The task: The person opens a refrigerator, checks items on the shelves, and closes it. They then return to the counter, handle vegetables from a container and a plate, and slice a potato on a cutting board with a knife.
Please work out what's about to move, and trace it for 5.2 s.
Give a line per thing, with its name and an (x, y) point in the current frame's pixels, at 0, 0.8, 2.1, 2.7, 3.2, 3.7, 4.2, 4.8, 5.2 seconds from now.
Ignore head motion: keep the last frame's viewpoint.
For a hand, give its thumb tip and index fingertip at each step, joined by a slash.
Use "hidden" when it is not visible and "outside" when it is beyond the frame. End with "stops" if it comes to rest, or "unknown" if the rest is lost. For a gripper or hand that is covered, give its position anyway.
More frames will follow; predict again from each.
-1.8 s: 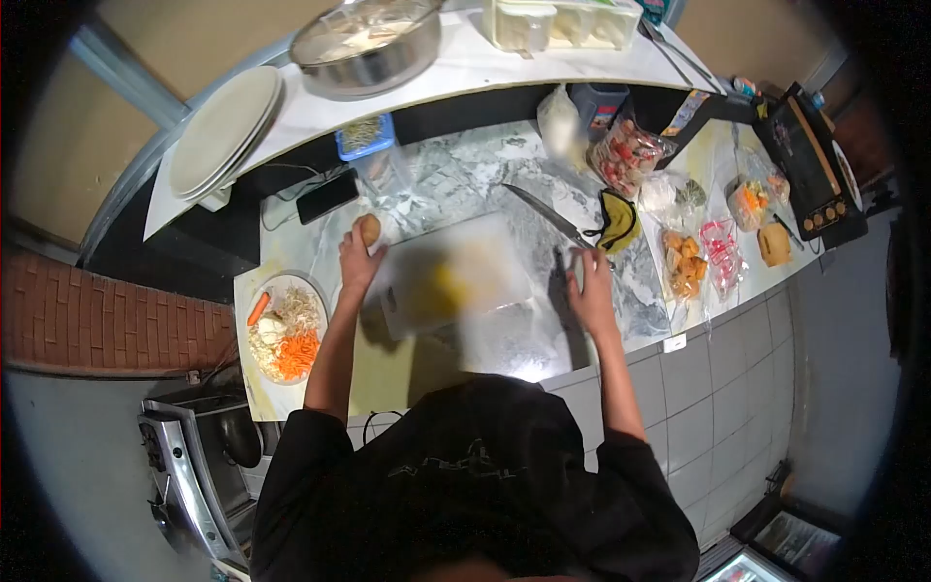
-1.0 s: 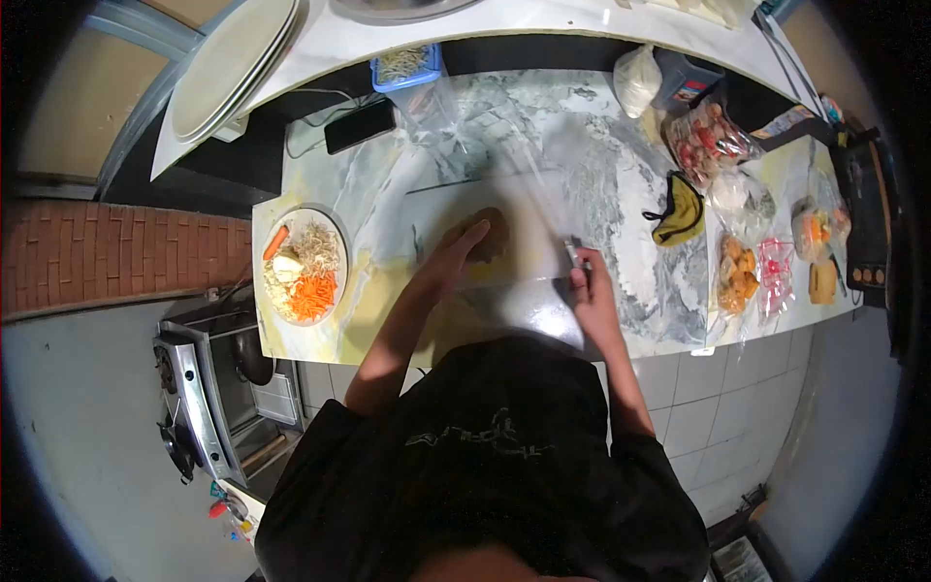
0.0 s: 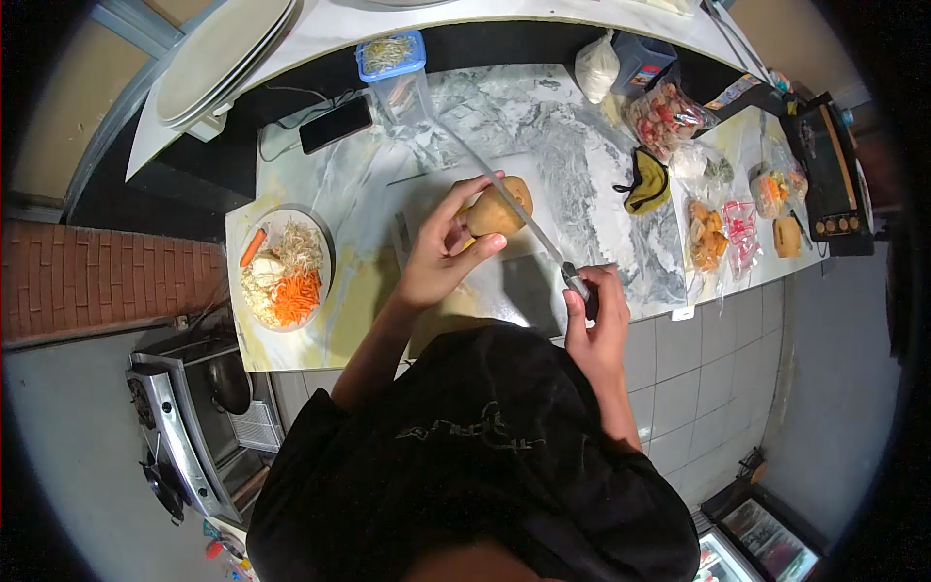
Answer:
brown potato: (499, 207) (507, 211) (467, 229) (397, 211) (368, 200) (361, 200) (361, 200) hidden hidden
long kitchen knife: (518, 210) (522, 230) (577, 213) (559, 186) (564, 195) (564, 195) (564, 195) hidden hidden
left hand: (503, 240)/(494, 173) (509, 238)/(503, 172) (458, 212)/(479, 207) (406, 205)/(400, 196) (374, 197)/(351, 183) (437, 308)/(479, 301) (605, 554)/(606, 550) (700, 517)/(690, 514) (760, 510)/(758, 509)
right hand: (568, 286)/(579, 272) (587, 301)/(600, 290) (588, 260)/(595, 264) (574, 220)/(584, 215) (527, 260)/(535, 240) (431, 357)/(426, 317) (642, 510)/(655, 497) (717, 527)/(722, 523) (740, 515)/(740, 512)

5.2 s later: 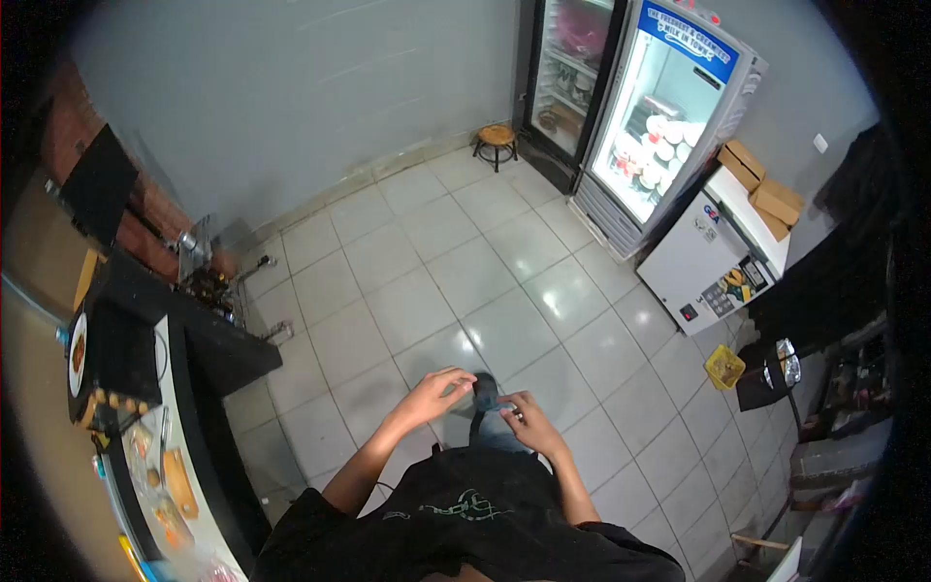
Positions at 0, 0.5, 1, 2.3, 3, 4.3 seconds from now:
black-framed glass refrigerator door: (570, 73) (570, 73) (570, 73) (616, 62) (606, 55) (600, 64)
left hand: (468, 382)/(471, 376) (420, 205)/(423, 208) (424, 91)/(427, 95) (476, 32)/(477, 35) (469, 47)/(470, 51) (484, 54)/(486, 57)
right hand: (499, 410)/(497, 398) (456, 149)/(453, 145) (469, 94)/(470, 93) (536, 26)/(541, 24) (526, 26)/(531, 23) (515, 44)/(530, 52)

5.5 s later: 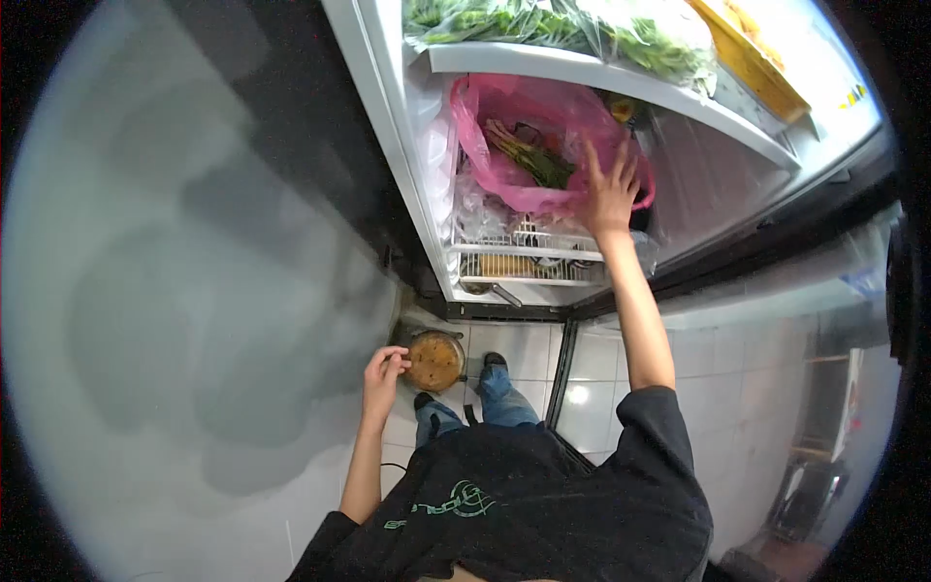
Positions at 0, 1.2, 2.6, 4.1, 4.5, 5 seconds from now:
pink plastic bag: (541, 143) (537, 164) (524, 152) (532, 151) (526, 155) (524, 160)
left hand: (397, 349)/(405, 348) (483, 188)/(483, 162) (454, 155)/(451, 167) stops
right hand: (567, 200)/(585, 129) (589, 177)/(586, 145) (576, 176)/(565, 155) (571, 148)/(566, 136) (565, 132)/(560, 121) (557, 177)/(528, 143)

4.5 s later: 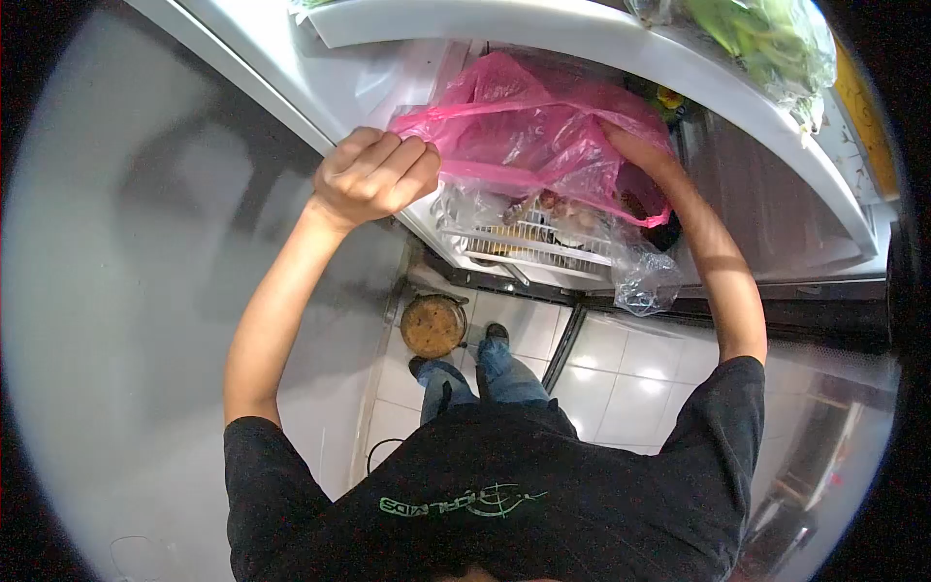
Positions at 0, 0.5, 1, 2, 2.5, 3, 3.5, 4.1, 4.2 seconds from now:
pink plastic bag: (535, 134) (533, 139) (534, 142) (527, 136) (544, 149) (548, 153) (544, 154) (552, 148) (562, 148)
small clear bag of tan produce: hidden hidden hidden hidden (586, 140) (597, 152) (583, 145) (554, 133) (554, 133)
left hand: (422, 144)/(412, 163) (425, 135)/(418, 155) (423, 136)/(414, 155) (425, 141)/(417, 155) (425, 140)/(415, 154) (428, 141)/(421, 144) (452, 179)/(429, 148) (480, 56)/(472, 25) (481, 51)/(475, 18)
right hand: (595, 110)/(591, 94) (579, 161)/(548, 116) (578, 133)/(564, 97) (557, 127)/(547, 103) (597, 116)/(579, 93) (588, 118)/(564, 101) (569, 104)/(562, 79) (499, 213)/(483, 188) (500, 226)/(479, 208)

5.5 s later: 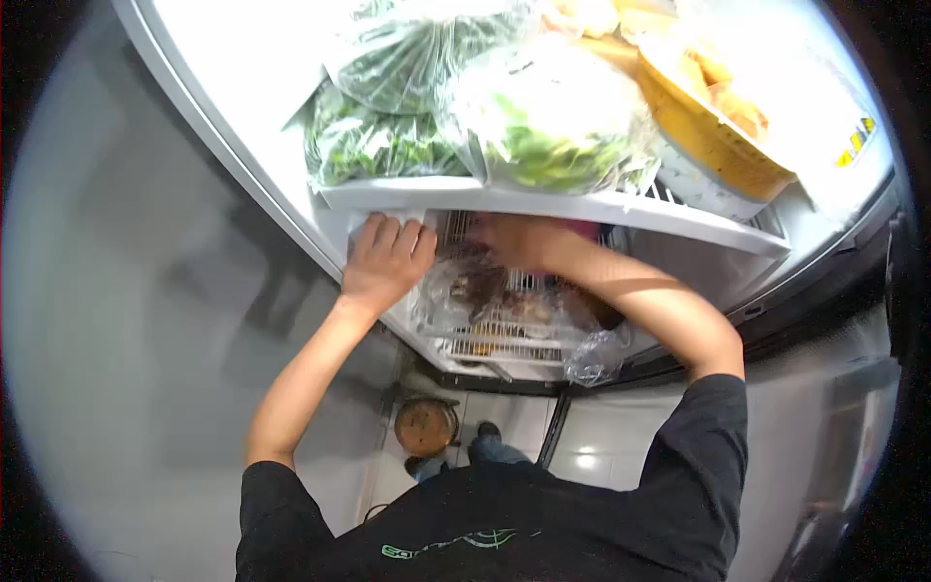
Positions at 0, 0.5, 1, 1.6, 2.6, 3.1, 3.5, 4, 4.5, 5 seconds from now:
clear bag of fried tofu pieces: (720, 84) (720, 84) (720, 84) (725, 84) (776, 67) (772, 66) (755, 54) outside stops
knotted clear bag of dark greens: (419, 51) (419, 51) (419, 51) (419, 51) (419, 51) (419, 51) (419, 51) (419, 51) outside outside
left hand: (420, 238)/(418, 229) (384, 237)/(380, 235) (383, 238)/(377, 234) (381, 238)/(378, 238) (377, 251)/(373, 253) (379, 259)/(371, 261) (381, 261)/(371, 265) (379, 251)/(376, 261) stops
right hand: (502, 240)/(478, 224) (497, 290)/(491, 257) (811, 105)/(819, 68) (751, 57)/(760, 61) (763, 58)/(754, 45) (766, 79)/(756, 73) (739, 99)/(754, 84) outside outside unknown

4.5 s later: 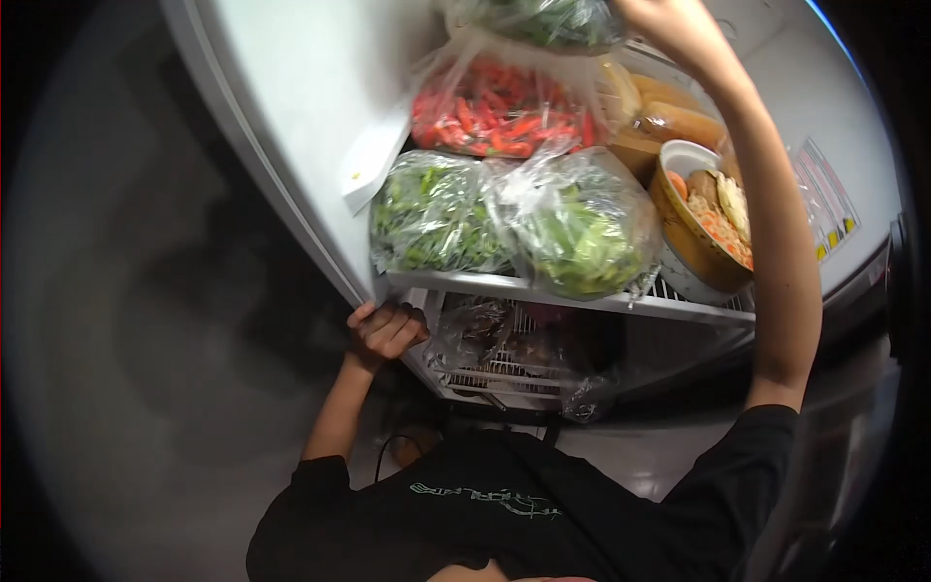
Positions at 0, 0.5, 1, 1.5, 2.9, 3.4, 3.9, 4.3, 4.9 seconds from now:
knotted clear bag of dark greens: (535, 20) (540, 2) (439, 159) (425, 153) (425, 153) (425, 153) hidden hidden hidden
clear bag of red chilies: (502, 109) (502, 109) (502, 109) (527, 99) (554, 105) hidden hidden hidden hidden
left hand: (417, 311)/(412, 320) (422, 312)/(410, 321) (415, 311)/(409, 320) (422, 307)/(415, 315) (424, 265)/(387, 226) (430, 272)/(403, 227) (457, 403)/(448, 378) (434, 445)/(425, 448) outside/(452, 579)
right hand: (624, 1)/outside outside (525, 150)/(482, 40) (515, 84)/(508, 27) (529, 46)/outside (639, 225)/(640, 103) (640, 418)/(638, 428) (596, 474)/(599, 458) unknown

